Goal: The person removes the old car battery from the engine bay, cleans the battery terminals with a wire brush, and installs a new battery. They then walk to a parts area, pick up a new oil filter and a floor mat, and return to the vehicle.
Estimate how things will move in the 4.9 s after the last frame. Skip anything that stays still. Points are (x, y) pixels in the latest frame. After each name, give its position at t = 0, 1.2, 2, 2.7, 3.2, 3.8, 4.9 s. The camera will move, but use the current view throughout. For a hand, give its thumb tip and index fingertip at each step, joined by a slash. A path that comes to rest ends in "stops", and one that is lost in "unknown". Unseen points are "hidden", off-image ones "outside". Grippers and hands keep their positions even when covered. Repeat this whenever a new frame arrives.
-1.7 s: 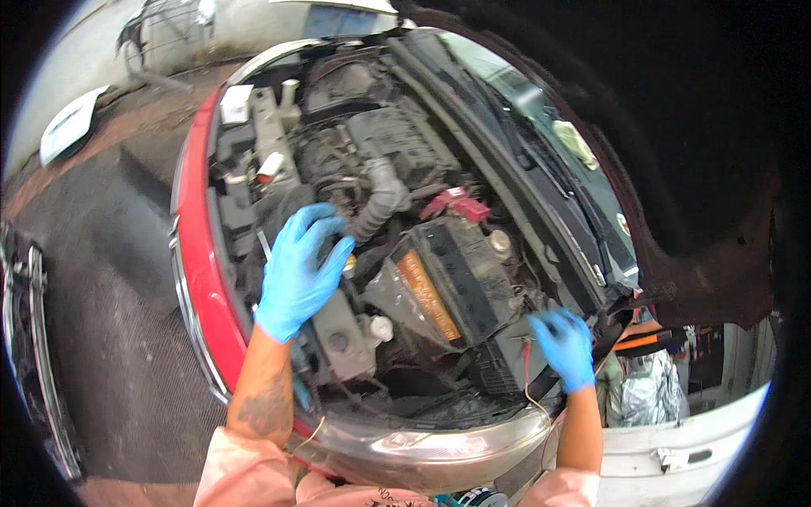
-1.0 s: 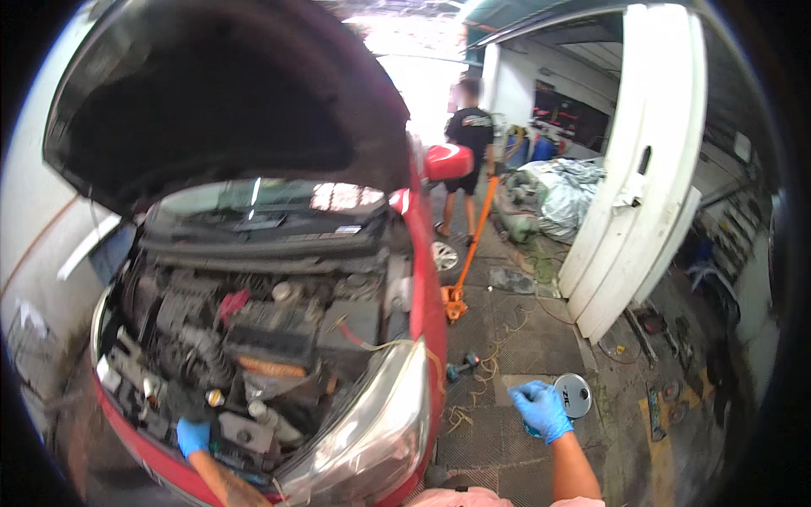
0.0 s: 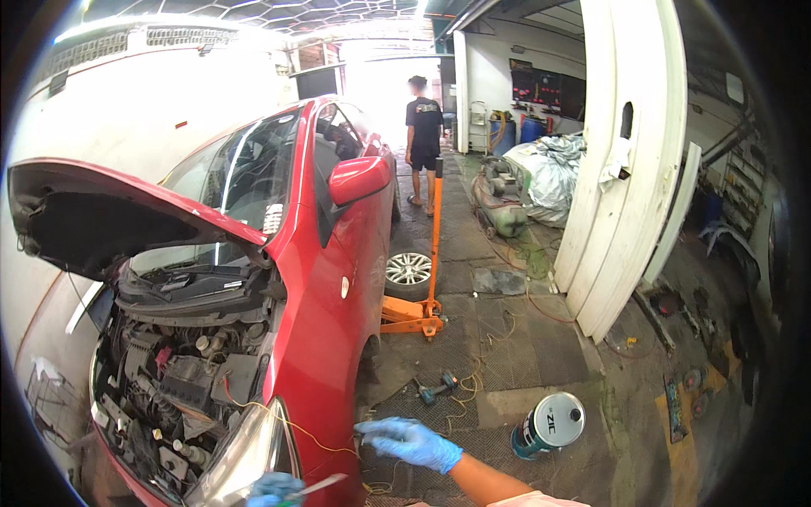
green-handled screwdriver: (294, 496) (303, 488) (150, 480) (160, 369) (170, 366) stops
left hand: (276, 495)/(281, 469) (304, 483)/(305, 473) (151, 471)/(152, 461) (174, 377)/(173, 369) (183, 376)/(182, 371) stops
right hand: (375, 441)/(359, 426) (376, 476)/(372, 473) (318, 447)/(314, 442) (158, 376)/(143, 361) (169, 371)/(157, 357) (165, 376)/(171, 358) (161, 370)/(165, 357)

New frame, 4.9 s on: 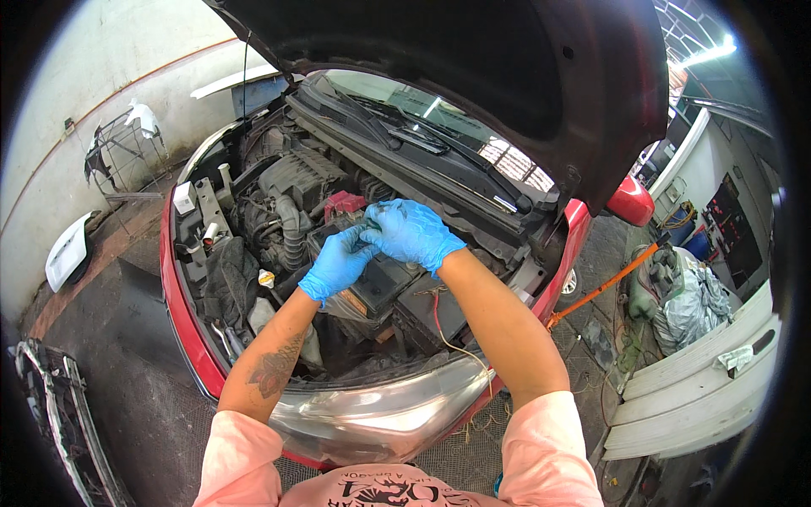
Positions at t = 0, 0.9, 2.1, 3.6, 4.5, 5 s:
green-handled screwdriver: (367, 229) (364, 231) (350, 213) (344, 226) stops
left hand: (376, 248)/(378, 238) (375, 247)/(372, 236) (360, 239)/(362, 232) (359, 239)/(357, 234) (341, 234)/(343, 220) (360, 243)/(363, 237)
right hand: (364, 236)/(374, 221) (354, 228)/(366, 218) (340, 222)/(357, 210) (344, 214)/(354, 212) (342, 226)/(339, 217) (345, 220)/(356, 212)

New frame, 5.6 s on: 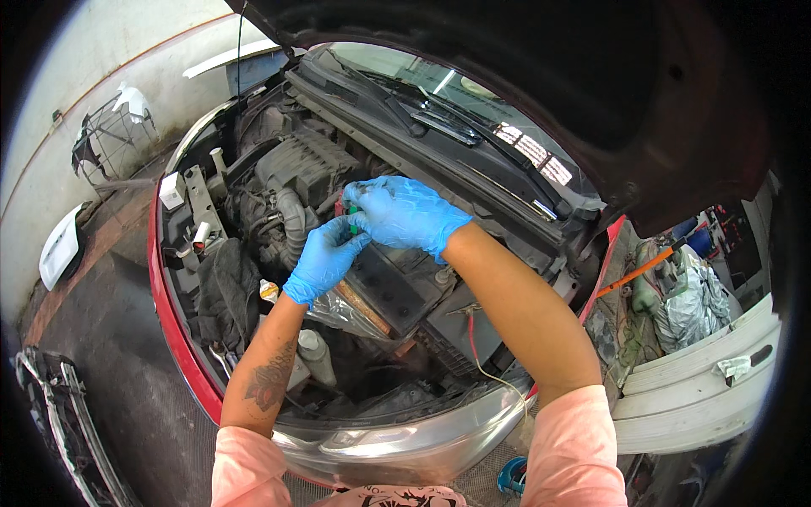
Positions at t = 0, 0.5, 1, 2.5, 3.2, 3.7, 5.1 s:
green-handled screwdriver: (354, 218) (350, 220) (350, 225) (333, 212) (332, 205) (329, 201) (327, 198)
left hand: (366, 236)/(365, 225) (370, 237)/(364, 221) (375, 242)/(373, 231) (353, 221)/(349, 213) (355, 222)/(353, 209) (350, 222)/(352, 205) (339, 212)/(337, 204)
right hand: (364, 221)/(361, 209) (347, 209)/(361, 195) (341, 223)/(356, 210) (331, 203)/(346, 195) (330, 196)/(343, 191) (340, 199)/(338, 186) (321, 191)/(331, 182)

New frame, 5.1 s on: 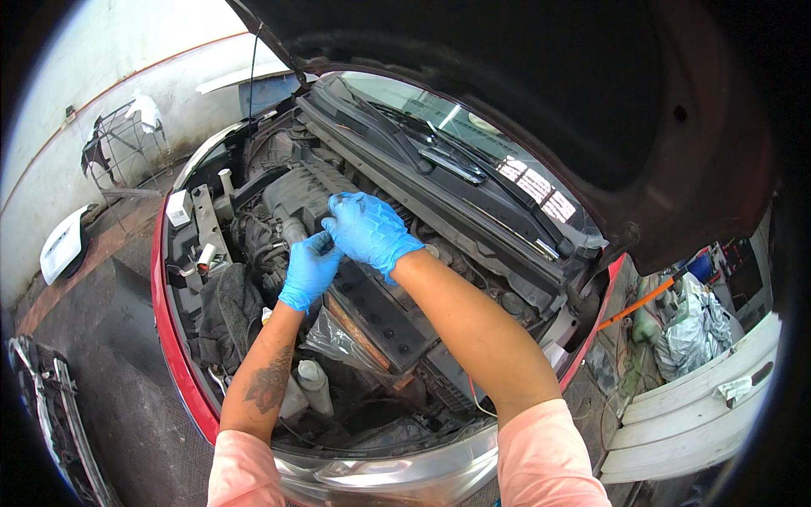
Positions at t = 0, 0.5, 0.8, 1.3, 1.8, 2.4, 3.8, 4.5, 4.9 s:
green-handled screwdriver: (331, 232) (332, 227) (333, 223) (334, 228) (334, 232) (511, 234) (548, 245) (570, 255) (570, 255)
left hand: (342, 245)/(340, 237) (345, 242)/(344, 230) (346, 240)/(345, 226) (345, 243)/(344, 231) (341, 248)/(342, 236) (472, 224)/(479, 212) (516, 233)/(521, 221) (460, 291)/(466, 244) outside
right hand: (325, 225)/(336, 216) (331, 213)/(340, 209) (328, 211)/(337, 209) (335, 221)/(337, 215) (410, 297)/(412, 251) (517, 338)/(522, 321) (504, 328)/(508, 326) (540, 332)/(542, 324) (567, 329)/(566, 314)

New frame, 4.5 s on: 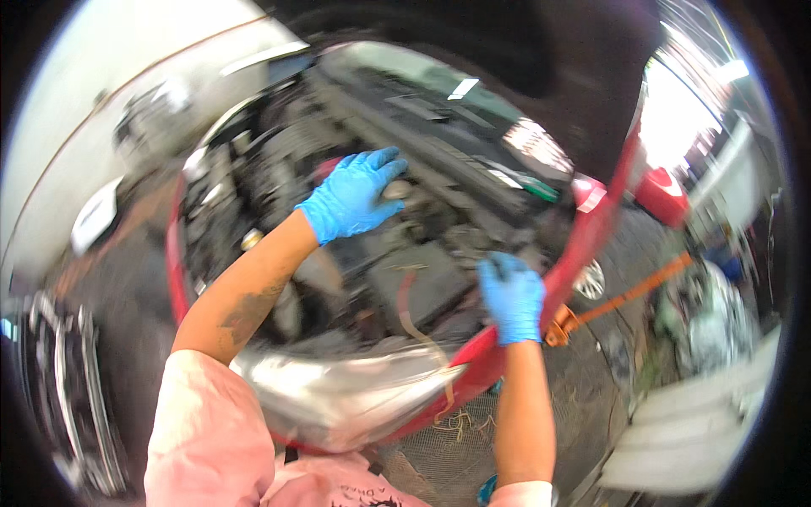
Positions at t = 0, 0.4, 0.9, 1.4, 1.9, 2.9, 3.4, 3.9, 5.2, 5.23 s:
orange and black battery label with white backing: (204, 202) (204, 202) (204, 202) (204, 202) (204, 202) (216, 200) (217, 194) (194, 190) (184, 216) (182, 217)
left hand: (386, 206)/(390, 163) outside (157, 476)/(162, 478) (146, 393)/(145, 387) (157, 265)/(156, 249) (218, 216)/(224, 189) (217, 208)/(222, 183) (193, 213)/(208, 184) (204, 217)/(210, 203) (203, 216)/(208, 203)
right hand: (487, 262)/(494, 258) (512, 257)/(516, 244) (178, 431)/(156, 399) (168, 341)/(165, 317) (157, 299)/(160, 276) (163, 276)/(174, 262) (224, 214)/(235, 219) (202, 191)/(228, 197) (182, 239)/(189, 223) (181, 241)/(188, 224)

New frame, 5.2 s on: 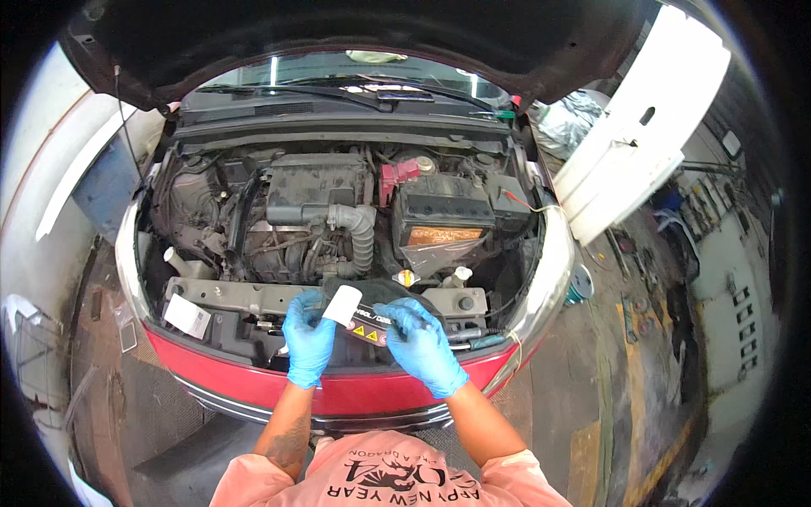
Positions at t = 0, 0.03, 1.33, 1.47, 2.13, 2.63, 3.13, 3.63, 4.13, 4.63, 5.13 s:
orange and black battery label with white backing: (355, 316) (358, 316) (436, 235) (441, 213) (435, 186) (448, 189) (444, 195) (438, 200) (437, 204) stops
left hand: (329, 311)/(315, 294) (330, 309)/(316, 294) (377, 230)/(375, 232) (386, 203)/(387, 208) (413, 197)/(411, 188) (419, 187)/(408, 191) (406, 192)/(398, 190) (391, 196)/(383, 197) (389, 200)/(382, 199) stops
right hand: (389, 328)/(378, 308) (395, 328)/(383, 307) (482, 235)/(473, 225) (482, 214)/(474, 205) (464, 190)/(466, 166) (455, 189)/(457, 170) (466, 194)/(465, 180) (471, 200)/(471, 198) (471, 207)/(472, 203) stops

